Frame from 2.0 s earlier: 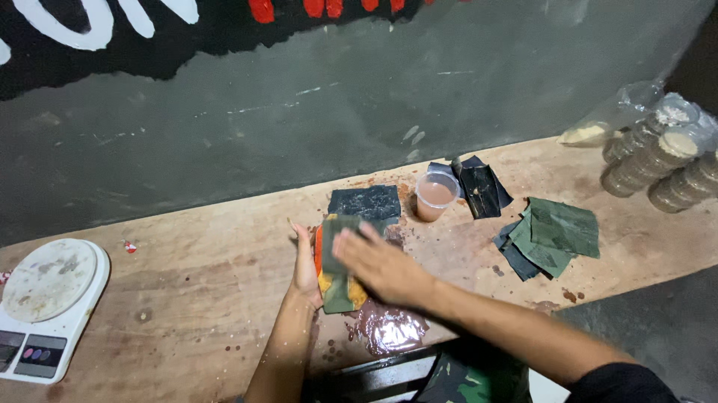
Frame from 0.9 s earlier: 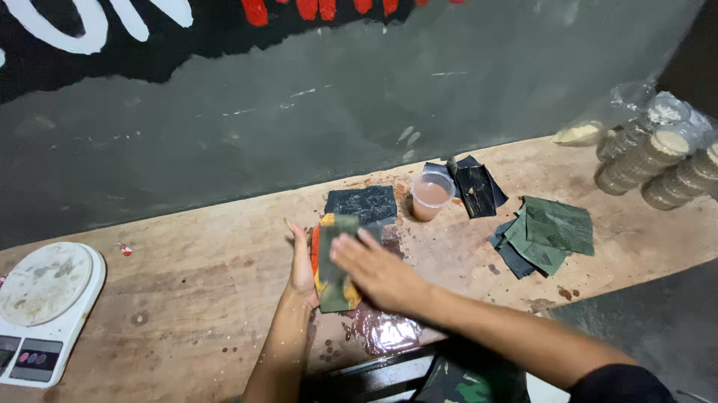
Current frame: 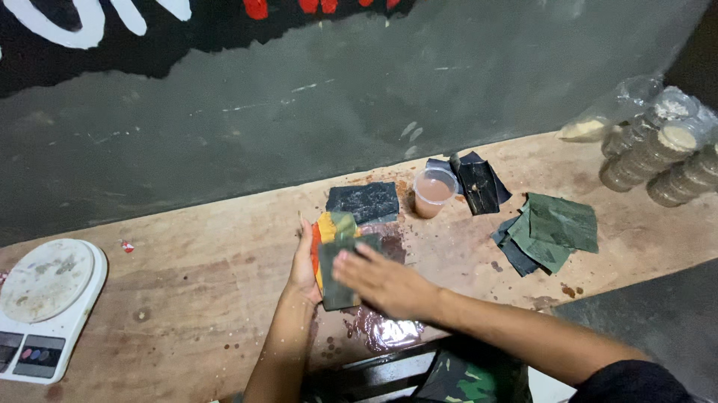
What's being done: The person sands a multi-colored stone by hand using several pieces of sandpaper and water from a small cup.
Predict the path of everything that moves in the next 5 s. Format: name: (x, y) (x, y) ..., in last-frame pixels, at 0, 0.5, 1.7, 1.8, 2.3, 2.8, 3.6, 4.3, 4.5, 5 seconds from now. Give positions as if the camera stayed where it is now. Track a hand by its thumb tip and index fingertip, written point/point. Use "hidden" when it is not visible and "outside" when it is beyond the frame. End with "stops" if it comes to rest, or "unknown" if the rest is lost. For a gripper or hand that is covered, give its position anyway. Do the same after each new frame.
dark gray-green sandpaper sheet: (351, 271) (355, 264) (360, 283) (367, 262) (376, 244) (379, 252) (357, 239) (342, 254) (350, 266) (348, 236)
left hand: (299, 208)/(354, 222) (310, 218)/(349, 219) (303, 219)/(343, 216) (302, 220)/(340, 217) (293, 220)/(330, 210) (307, 217)/(343, 212) (315, 225)/(348, 224) (280, 223)/(323, 230) (291, 214)/(350, 219) (290, 222)/(348, 222)
right hand: (355, 295)/(333, 274) (364, 286)/(339, 269) (371, 310)/(349, 288) (372, 286)/(357, 264) (374, 267)/(364, 242) (371, 279)/(357, 252) (357, 267)/(344, 244) (340, 278)/(322, 258) (356, 287)/(329, 273) (349, 256)/(326, 238)

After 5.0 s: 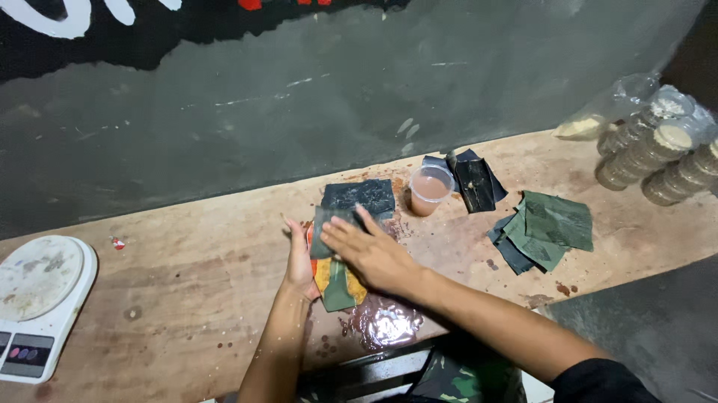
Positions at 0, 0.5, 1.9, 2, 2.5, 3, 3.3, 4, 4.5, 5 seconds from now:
dark gray-green sandpaper sheet: (342, 234) (338, 238) (358, 279) (372, 248) (379, 259) (368, 278) (359, 285) (349, 279) (347, 291) (349, 280)
left hand: (283, 221)/(343, 220) (277, 214)/(337, 216) (295, 215)/(348, 216) (298, 213)/(343, 214) (290, 217)/(347, 217) (294, 217)/(344, 215) (294, 213)/(337, 212) (293, 212)/(337, 213) (293, 216)/(343, 217) (283, 224)/(318, 222)
right hand: (343, 255)/(321, 236) (333, 267)/(316, 246) (395, 291)/(339, 283) (366, 274)/(354, 251) (397, 287)/(360, 263) (396, 295)/(344, 284) (374, 307)/(332, 292) (352, 304)/(329, 288) (358, 315)/(326, 304) (356, 299)/(330, 287)

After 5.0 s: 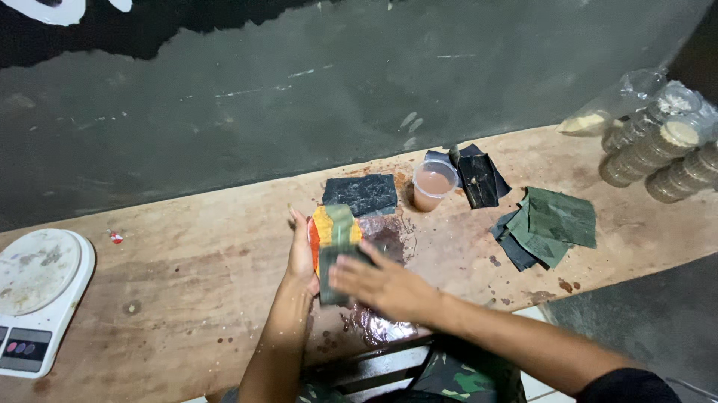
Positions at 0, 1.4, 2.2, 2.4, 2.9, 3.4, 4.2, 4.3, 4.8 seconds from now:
dark gray-green sandpaper sheet: (351, 274) (337, 229) (344, 230) (346, 214) (335, 235) (340, 267) (362, 223) (360, 228) (345, 225)
left hand: (284, 216)/(319, 215) (274, 219)/(335, 214) (268, 222)/(312, 219) (284, 223)/(338, 216) (275, 214)/(330, 208) (273, 190)/(347, 212) (288, 209)/(353, 208) (284, 208)/(343, 208) (276, 204)/(344, 206)
right hand: (358, 293)/(332, 280) (330, 254)/(314, 233) (355, 246)/(323, 239) (362, 238)/(328, 220) (352, 260)/(319, 244) (358, 286)/(324, 277) (375, 245)/(346, 225) (375, 256)/(341, 232) (364, 252)/(326, 232)

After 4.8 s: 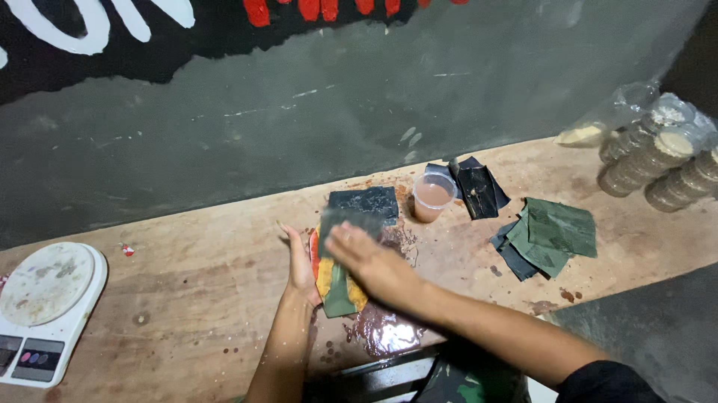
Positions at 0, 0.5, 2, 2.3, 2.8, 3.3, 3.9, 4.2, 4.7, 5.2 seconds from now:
green, yellow and red striped stone: (338, 269) (340, 269) (332, 259) (329, 259) (330, 259) (335, 259) (334, 261) (331, 259) (330, 257) (325, 254)
dark gray-green sandpaper sheet: (350, 235) (355, 226) (365, 252) (351, 276) (362, 250) (361, 239) (358, 237) (344, 261) (355, 261) (360, 266)
left hand: (284, 215)/(349, 217) (291, 214)/(349, 215) (291, 221)/(335, 214) (289, 220)/(335, 215) (288, 221)/(334, 215) (295, 217)/(337, 213) (293, 218)/(336, 212) (292, 218)/(337, 228) (287, 220)/(334, 215) (280, 222)/(328, 210)
right hand: (368, 262)/(332, 242) (368, 257)/(338, 237) (387, 280)/(347, 259) (383, 294)/(335, 294) (384, 275)/(344, 257) (369, 261)/(343, 244) (382, 264)/(333, 241) (374, 277)/(324, 267) (381, 281)/(335, 268) (383, 291)/(341, 274)

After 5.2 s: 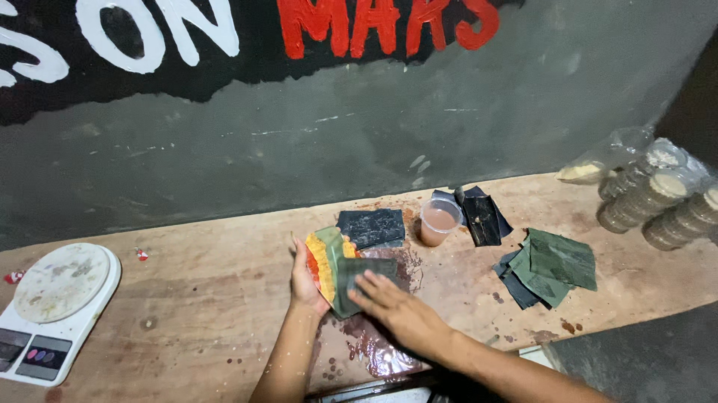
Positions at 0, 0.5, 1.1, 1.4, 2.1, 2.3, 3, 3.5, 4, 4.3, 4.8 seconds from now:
green, yellow and red striped stone: (333, 272) (332, 272) (335, 272) (334, 273) (331, 271) (331, 271) (339, 275) (346, 283) stops
dark gray-green sandpaper sheet: (367, 285) (374, 271) (352, 309) (366, 288) (360, 285) (360, 291) (364, 266) (366, 242) (364, 238) (359, 239) (358, 247)
left hand: (291, 239)/(338, 230) (290, 239)/(334, 230) (293, 238)/(338, 232) (291, 239)/(336, 230) (288, 240)/(332, 229) (290, 239)/(334, 232) (300, 237)/(344, 233) (309, 233)/(358, 234) (295, 237)/(354, 236) (295, 232)/(358, 232) (299, 240)/(355, 240)
right hand: (388, 312)/(348, 292) (401, 301)/(356, 275) (373, 334)/(338, 324) (385, 314)/(348, 294) (372, 314)/(342, 295) (396, 318)/(338, 301) (389, 288)/(346, 273) (377, 266)/(347, 249) (370, 262)/(346, 243) (365, 261)/(338, 244) (365, 275)/(337, 252)

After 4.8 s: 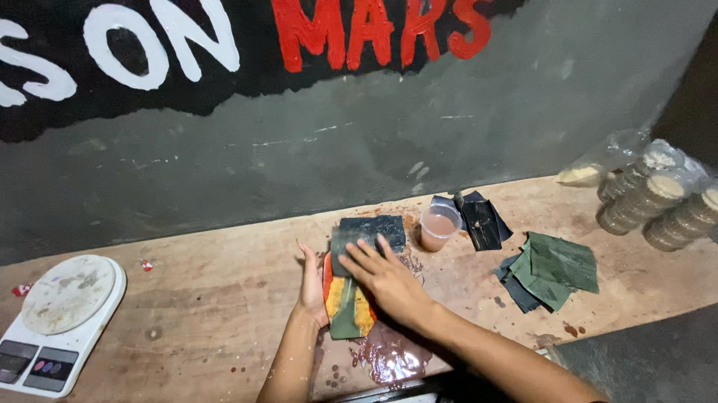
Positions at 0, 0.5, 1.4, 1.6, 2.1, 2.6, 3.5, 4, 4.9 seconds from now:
green, yellow and red striped stone: (348, 291) (349, 290) (348, 290) (349, 288) (344, 285) (340, 280) (329, 274) (332, 273) (339, 280)
dark gray-green sandpaper sheet: (359, 251) (361, 246) (358, 263) (369, 251) (371, 294) (365, 310) (370, 284) (352, 301) (348, 292)
left hand: (301, 245)/(356, 244) (302, 241)/(359, 239) (303, 240)/(357, 244) (313, 239)/(340, 238) (311, 240)/(353, 244) (299, 242)/(343, 238) (288, 243)/(335, 235) (291, 241)/(337, 235) (295, 244)/(344, 239)
right hand: (367, 279)/(338, 257) (375, 275)/(341, 252) (387, 282)/(339, 271) (404, 284)/(350, 256) (383, 322)/(351, 307) (387, 339)/(343, 324) (389, 315)/(354, 292) (363, 331)/(332, 315) (364, 314)/(334, 312)

